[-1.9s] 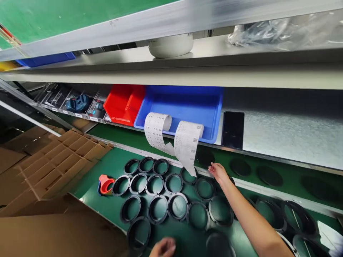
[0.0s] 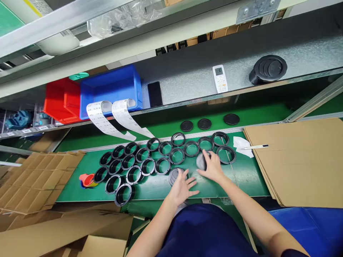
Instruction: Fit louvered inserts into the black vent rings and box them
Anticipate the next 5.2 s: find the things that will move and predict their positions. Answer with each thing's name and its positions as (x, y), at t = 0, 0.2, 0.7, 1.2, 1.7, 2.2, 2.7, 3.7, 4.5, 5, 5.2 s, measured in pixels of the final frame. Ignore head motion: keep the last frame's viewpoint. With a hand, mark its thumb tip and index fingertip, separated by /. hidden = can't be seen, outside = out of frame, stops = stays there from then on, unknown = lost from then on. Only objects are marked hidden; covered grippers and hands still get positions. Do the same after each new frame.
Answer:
black louvered insert: (202, 161) (207, 160) (202, 167) stops
black louvered insert: (186, 126) (186, 126) (186, 126) (176, 135) (160, 150) (185, 165) (199, 174) (223, 157) (226, 164) stops
black louvered insert: (204, 124) (204, 124) (204, 124) (204, 124) (204, 124) (204, 124) (204, 124) (204, 124) (204, 124) (187, 125) (171, 135)
left hand: (178, 168)/(190, 170) (176, 173)/(186, 174) (164, 185)/(170, 185) (147, 181)/(153, 180) (153, 156)/(164, 147) (173, 162)/(187, 159) (183, 167)/(201, 165) (176, 183)/(182, 183) (163, 182)/(169, 181) (150, 177)/(157, 177) (157, 165)/(160, 157)

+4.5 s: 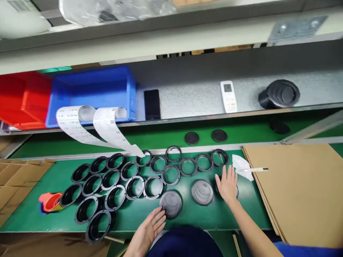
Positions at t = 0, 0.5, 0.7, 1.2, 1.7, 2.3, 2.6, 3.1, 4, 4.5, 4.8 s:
black louvered insert: (192, 138) (185, 138) (168, 154) (169, 226) (187, 242) (183, 248) (174, 231) (173, 208) (218, 154) (221, 154) (222, 155)
black louvered insert: (219, 136) (219, 136) (219, 136) (219, 136) (219, 136) (219, 136) (219, 136) (219, 136) (219, 136) (219, 136) (206, 135)
left hand: (153, 212)/(160, 208) (138, 207)/(146, 204) (149, 195)/(152, 181) (143, 230)/(176, 197) (163, 223)/(182, 202) (157, 222)/(182, 199) (153, 206)/(178, 193) (163, 194)/(180, 193) (150, 203)/(155, 201) unknown
right hand: (215, 172)/(221, 164) (188, 136)/(189, 141) (174, 157)/(180, 162) (172, 233)/(168, 199) (196, 225)/(186, 216) (203, 229)/(189, 218) (195, 220)/(183, 204) (175, 223)/(171, 186) (212, 157)/(218, 147) (217, 149)/(221, 143) (210, 132)/(214, 133)

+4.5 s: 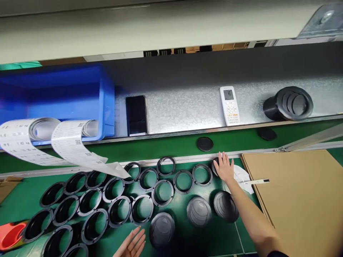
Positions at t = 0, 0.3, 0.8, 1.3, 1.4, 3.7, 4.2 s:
black louvered insert: (199, 211) (199, 211) (199, 211) (199, 211) (199, 211) hidden outside
black louvered insert: (205, 143) (203, 144) (158, 210) outside outside hidden hidden
assembled black louvered vent: (162, 230) (162, 230) (162, 230) hidden hidden outside hidden
right hand: (215, 159)/(219, 152) (207, 139)/(211, 140) (174, 203)/(176, 202) (187, 234)/(173, 227) (196, 235)/(179, 229) unknown

